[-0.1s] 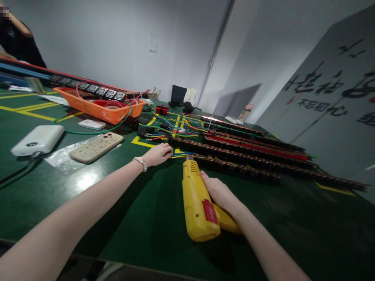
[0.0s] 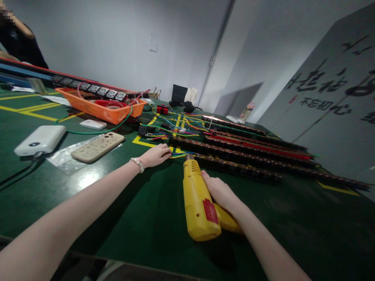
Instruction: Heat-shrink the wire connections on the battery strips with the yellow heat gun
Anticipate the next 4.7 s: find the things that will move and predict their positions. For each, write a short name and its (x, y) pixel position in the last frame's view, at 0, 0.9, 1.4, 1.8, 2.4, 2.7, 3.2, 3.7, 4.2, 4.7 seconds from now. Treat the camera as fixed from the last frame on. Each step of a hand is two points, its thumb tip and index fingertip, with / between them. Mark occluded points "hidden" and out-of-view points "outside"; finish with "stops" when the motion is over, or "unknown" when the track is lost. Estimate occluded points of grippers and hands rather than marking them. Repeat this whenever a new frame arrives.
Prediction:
yellow heat gun: (200, 203) (222, 203) (206, 199) (191, 193) (166, 191) (165, 192) (191, 187) (197, 186) (186, 188) (166, 188)
black battery strip with colored wires: (226, 165) (225, 163) (222, 160) stops
left hand: (171, 154)/(171, 155) (166, 159)/(165, 159) (160, 153)/(161, 151) (158, 153)/(157, 151) (158, 149)/(160, 150) (158, 149)/(159, 149) (159, 149)/(160, 151) (159, 148)/(160, 150) stops
right hand: (202, 171)/(201, 189) (221, 172)/(217, 183) (208, 169)/(206, 184) (195, 163)/(194, 177) (172, 162)/(173, 173) (173, 164)/(175, 177) (199, 166)/(199, 177) (206, 167)/(203, 173) (194, 166)/(194, 175) (176, 164)/(176, 173)

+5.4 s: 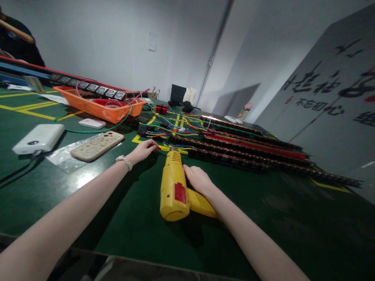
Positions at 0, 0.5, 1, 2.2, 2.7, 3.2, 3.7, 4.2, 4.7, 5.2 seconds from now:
yellow heat gun: (174, 187) (195, 184) (182, 186) (173, 183) (189, 178) (187, 182) (169, 188) (159, 188) (168, 188) (192, 181)
left hand: (158, 146)/(158, 148) (159, 148)/(158, 150) (158, 147)/(158, 149) (157, 152)/(161, 152) (163, 156)/(163, 155) (161, 148)/(160, 148) stops
right hand: (184, 164)/(185, 177) (204, 165)/(203, 176) (190, 164)/(190, 176) (183, 161)/(183, 172) (200, 160)/(199, 170) (197, 162)/(196, 173) (179, 164)/(178, 173) (170, 163)/(170, 173) (177, 164)/(178, 175) (201, 162)/(200, 172)

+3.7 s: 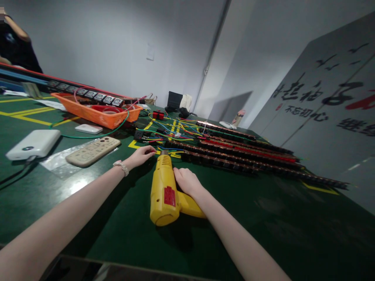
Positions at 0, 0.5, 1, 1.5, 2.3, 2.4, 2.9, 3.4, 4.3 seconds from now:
yellow heat gun: (164, 192) (154, 192) (163, 192) (187, 185) (165, 193) (161, 194) (162, 194) (183, 186) (169, 190)
right hand: (174, 168)/(174, 177) (165, 168)/(165, 178) (172, 168)/(173, 179) (196, 166)/(195, 176) (174, 168)/(174, 179) (171, 168)/(171, 179) (171, 169)/(172, 181) (190, 167)/(190, 179) (176, 167)/(176, 177)

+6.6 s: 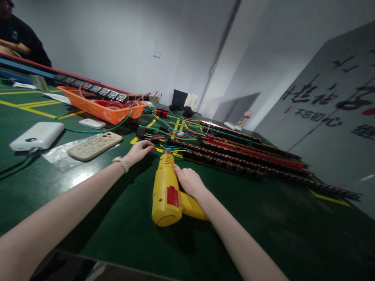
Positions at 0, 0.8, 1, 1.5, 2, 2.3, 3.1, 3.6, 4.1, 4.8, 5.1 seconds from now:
yellow heat gun: (166, 192) (155, 189) (168, 189) (183, 183) (183, 183) (172, 188) (166, 190) (185, 185) (189, 184) (155, 186) (156, 187)
right hand: (174, 164)/(177, 181) (164, 162)/(167, 178) (177, 163)/(178, 179) (191, 161)/(192, 177) (191, 161)/(190, 175) (178, 163)/(179, 176) (172, 165)/(173, 177) (192, 163)/(192, 178) (195, 162)/(195, 177) (163, 160)/(166, 176) (165, 161)/(167, 177)

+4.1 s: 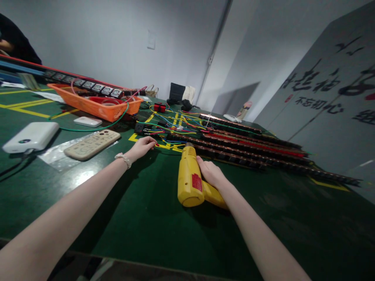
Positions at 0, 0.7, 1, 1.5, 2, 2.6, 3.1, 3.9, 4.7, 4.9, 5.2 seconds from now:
yellow heat gun: (190, 178) (156, 182) (158, 183) (177, 179) (184, 175) (190, 175) (172, 182) (159, 182) (188, 175) (187, 176) (174, 183)
right hand: (196, 156)/(197, 171) (163, 155)/(167, 171) (165, 157)/(168, 173) (184, 156)/(185, 171) (191, 154)/(192, 169) (196, 155)/(195, 166) (177, 156)/(179, 171) (166, 156)/(170, 172) (196, 155)/(197, 169) (195, 155)/(195, 169) (181, 157)/(182, 172)

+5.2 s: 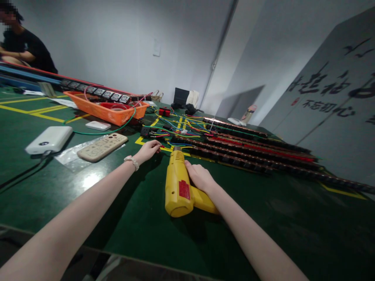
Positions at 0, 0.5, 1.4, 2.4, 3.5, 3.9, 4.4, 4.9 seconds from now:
yellow heat gun: (178, 185) (161, 185) (191, 178) (165, 186) (190, 178) (188, 181) (179, 196) (158, 190)
right hand: (185, 160)/(186, 174) (169, 160)/(172, 174) (199, 158)/(199, 172) (173, 160)/(175, 173) (198, 157)/(198, 172) (196, 159)/(197, 174) (184, 167)/(185, 183) (166, 161)/(169, 177)

